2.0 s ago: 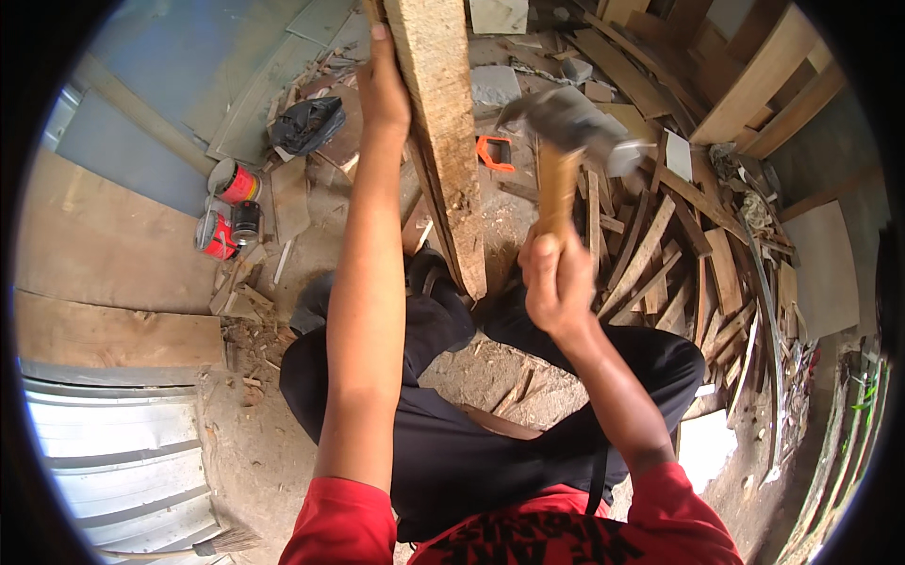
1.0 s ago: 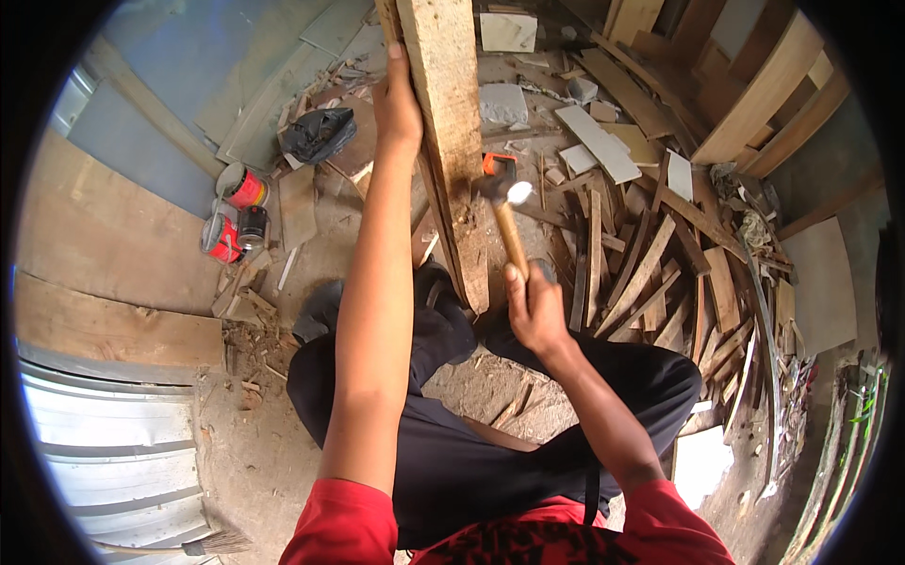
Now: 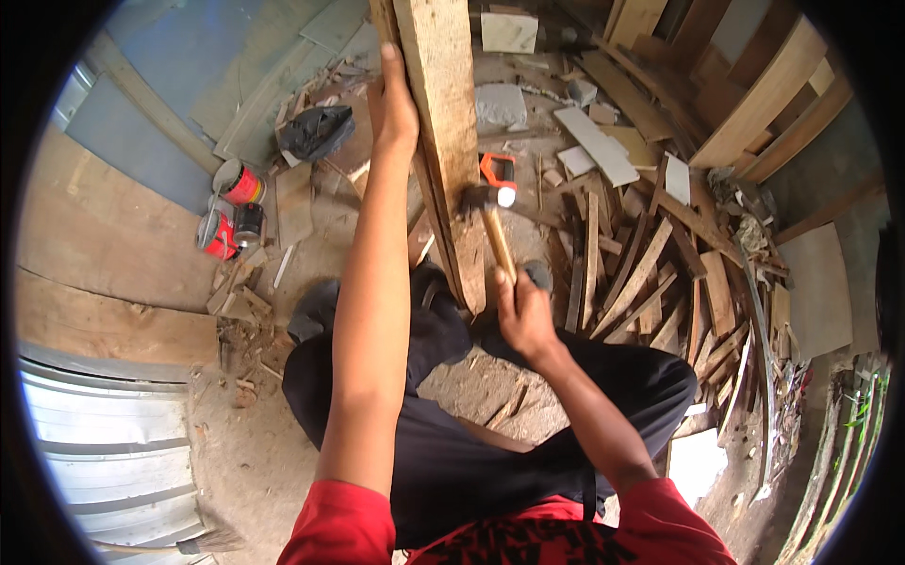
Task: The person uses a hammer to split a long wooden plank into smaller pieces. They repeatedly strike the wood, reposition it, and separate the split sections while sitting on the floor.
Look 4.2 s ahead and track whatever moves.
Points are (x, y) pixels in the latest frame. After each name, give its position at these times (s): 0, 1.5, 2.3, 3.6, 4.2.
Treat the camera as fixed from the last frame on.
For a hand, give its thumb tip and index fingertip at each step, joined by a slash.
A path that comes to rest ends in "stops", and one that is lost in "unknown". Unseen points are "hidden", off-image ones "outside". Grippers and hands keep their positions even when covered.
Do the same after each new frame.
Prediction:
claw hammer with wooden handle: (499, 244) (512, 270) (527, 336) (574, 32) (585, 68)
pair of nailed-together wooden planks: (441, 124) (460, 134) (440, 143) (477, 92) (484, 107)
left hand: (383, 49)/(401, 49) (395, 51)/(427, 64) (394, 56)/(417, 92) (478, 99)/(468, 87) (478, 120)/(468, 104)
right hand: (499, 275)/(507, 287) (527, 307)/(542, 286) (526, 362)/(537, 359) (566, 83)/(598, 48) (552, 136)/(601, 98)

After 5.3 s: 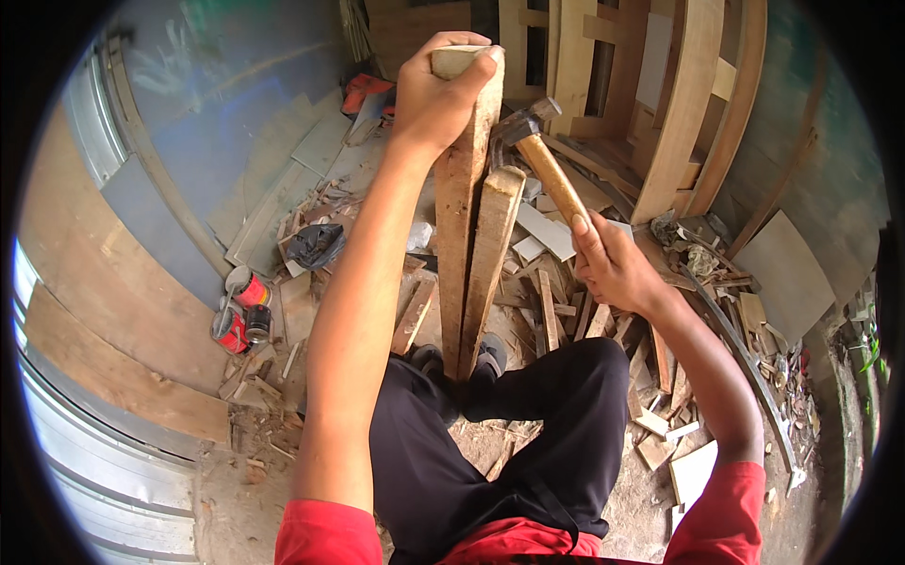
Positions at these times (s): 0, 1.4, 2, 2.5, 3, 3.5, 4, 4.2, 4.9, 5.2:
claw hammer with wooden handle: (556, 184) (527, 183) (511, 200) (495, 205) (560, 205) (518, 214) (518, 235) (518, 246) stops
pair of nailed-together wooden planks: (471, 233) (449, 238) (443, 231) (434, 236) (469, 247) (450, 232) (442, 243) (441, 241) (436, 244) (435, 246)
left hand: (498, 54)/(492, 47) (444, 50)/(450, 47) (444, 48)/(451, 47) (418, 49)/(433, 49) (492, 61)/(495, 55) (466, 53)/(463, 44) (451, 55)/(454, 44) (451, 60)/(454, 44) (423, 61)/(441, 43) (401, 65)/(416, 47)
right hand: (577, 224)/(580, 251) (541, 221)/(554, 247) (510, 245)/(509, 260) (500, 256)/(506, 263) (582, 253)/(593, 283) (511, 259)/(510, 262) (524, 333)/(544, 296) (542, 358)/(548, 312) (600, 453)/(557, 437) (636, 452)/(574, 444)

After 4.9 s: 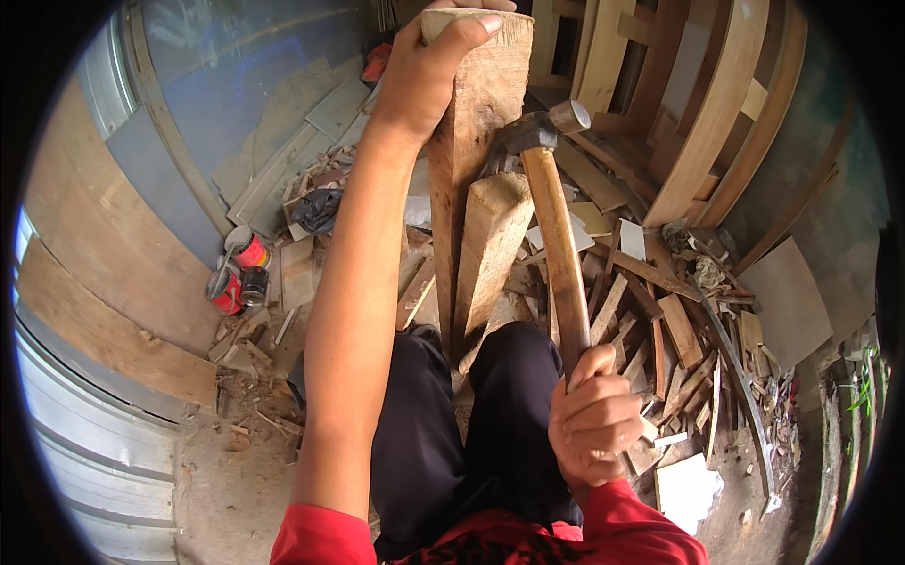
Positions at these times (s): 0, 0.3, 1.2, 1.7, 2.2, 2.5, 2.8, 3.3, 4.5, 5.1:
claw hammer with wooden handle: (557, 240) (555, 234) (561, 226) (526, 221) (536, 211) (545, 206) (593, 214) (641, 215) (599, 174) (574, 156)
pair of nailed-together wooden planks: (471, 219) (468, 222) (459, 213) (466, 210) (473, 214) (479, 216) (504, 235) (511, 244) (497, 240) (498, 200)
left hand: (488, 19)/(503, 7) (460, 20)/(474, 7) (440, 20)/(452, 10) (467, 11)/(478, 7) (481, 14)/(491, 12) (500, 15)/(508, 14) (534, 31)/(540, 24) (609, 45)/(594, 38) (436, 70)/(511, 102) (440, 72)/(509, 84)
right hand: (624, 463)/(575, 440) (660, 465)/(592, 450) (711, 456)/(644, 439) (532, 315)/(553, 263) (520, 254)/(530, 247) (532, 259)/(546, 249) (597, 277)/(605, 276) (647, 278)/(641, 268) (597, 180)/(598, 206) (585, 182)/(583, 209)

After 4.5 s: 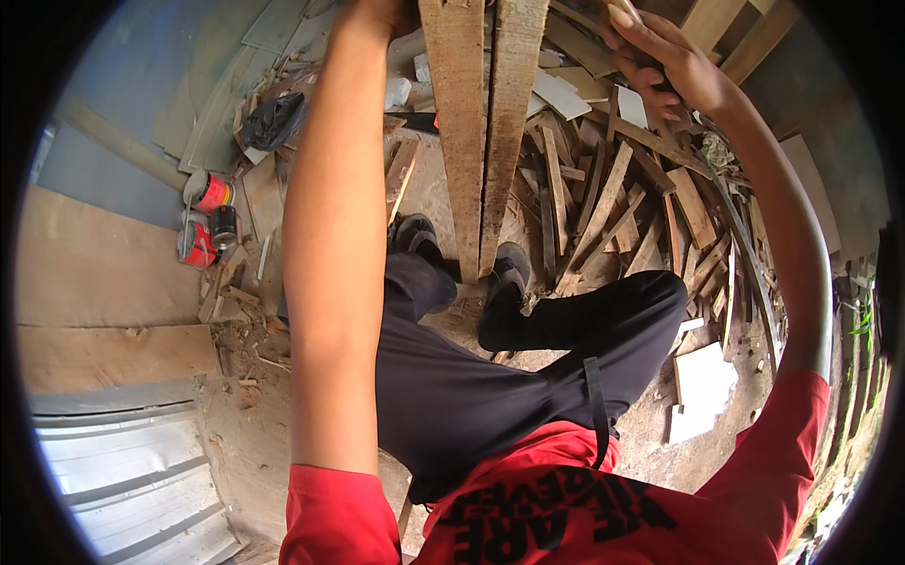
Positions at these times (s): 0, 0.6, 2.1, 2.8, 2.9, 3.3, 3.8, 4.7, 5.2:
claw hammer with wooden handle: (619, 11) outside (628, 15) (571, 27) (565, 26) outside (582, 170) (532, 237) (570, 224)
pair of nailed-together wooden planks: (482, 99) (475, 48) (496, 32) (491, 42) (492, 44) (484, 35) (417, 84) (354, 128) (359, 199)
right hand: (619, 16)/(620, 52) (602, 19)/(597, 56) (672, 106)/(690, 113) (558, 85)/(563, 93) (547, 75)/(555, 87) (550, 1)/(565, 4) (581, 188)/(563, 208) (528, 243)/(524, 252) (558, 230)/(557, 234)

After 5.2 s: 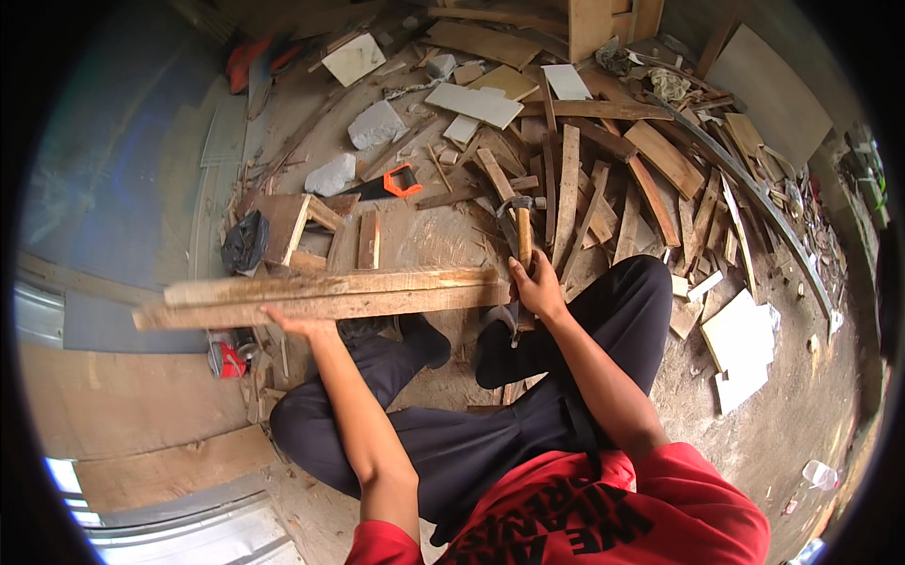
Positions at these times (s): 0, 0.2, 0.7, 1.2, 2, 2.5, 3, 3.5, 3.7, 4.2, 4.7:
claw hammer with wooden handle: (525, 246) (522, 228) (546, 238) (552, 236) (514, 246) (538, 286) (534, 314) (550, 312) (549, 311) (528, 308) (523, 306)
pair of nailed-together wooden planks: (325, 298) (336, 296) (330, 295) (299, 290) (274, 279) (299, 290) (297, 298) (272, 316) (271, 317) (293, 309) (284, 314)
left hand: (260, 307)/(272, 286) (254, 324)/(267, 299) (258, 312)/(272, 292) (260, 293)/(273, 272) (244, 297)/(262, 272) (235, 307)/(253, 280) (211, 338)/(230, 301) (199, 363)/(220, 313) (203, 367)/(220, 313) (221, 357)/(240, 305) (217, 362)/(231, 307)
right hand: (513, 258)/(516, 260) (513, 257)/(524, 248) (526, 250)/(533, 255) (535, 256)/(537, 255) (506, 279)/(512, 270) (518, 323)/(522, 309) (515, 344)/(525, 326) (522, 340)/(534, 325) (522, 338)/(533, 324) (512, 338)/(519, 324) (509, 338)/(517, 321)

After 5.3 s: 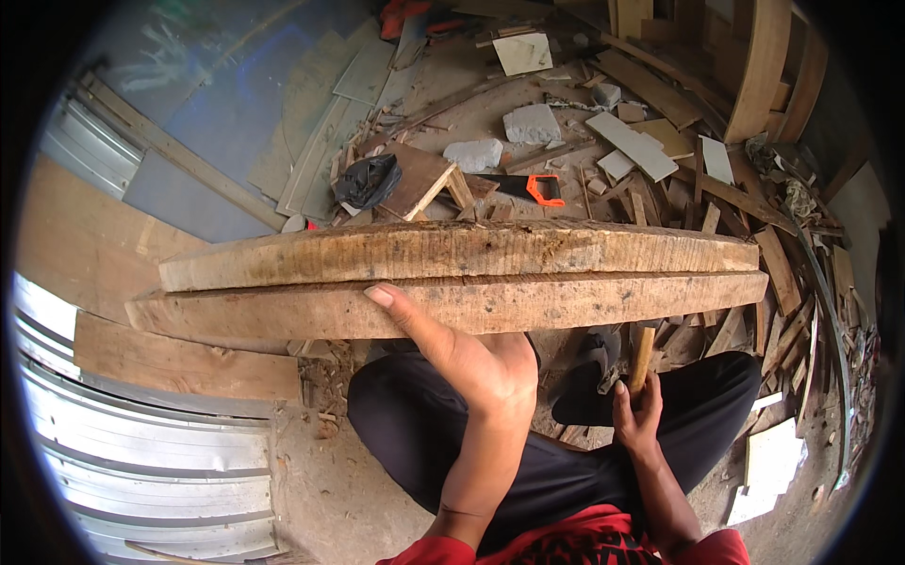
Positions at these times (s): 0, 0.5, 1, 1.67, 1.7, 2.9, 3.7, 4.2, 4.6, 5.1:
claw hammer with wooden handle: (642, 359) (638, 357) (639, 356) (638, 396) (633, 395) (566, 279) (581, 284) (588, 297) (599, 285) (580, 298)
pair of nailed-together wooden planks: (460, 277) (464, 276) (460, 280) (394, 311) (388, 311) (438, 192) (461, 186) (487, 188) stops
left hand: (366, 306)/(388, 244) (370, 296)/(385, 240) (361, 341)/(352, 267) (326, 369)/(351, 272) (324, 365)/(350, 270) (481, 277)/(470, 239) (499, 199)/(424, 175) (542, 203)/(457, 178) (540, 205)/(457, 182) (544, 203)/(463, 184)
right hand: (620, 385)/(632, 371) (617, 385)/(630, 368) (618, 384)/(630, 368) (623, 419)/(631, 399) (620, 417)/(629, 395) (566, 304)/(572, 295) (582, 299)/(568, 321) (590, 315)/(583, 327) (593, 314)/(581, 328) (587, 312)/(574, 333)

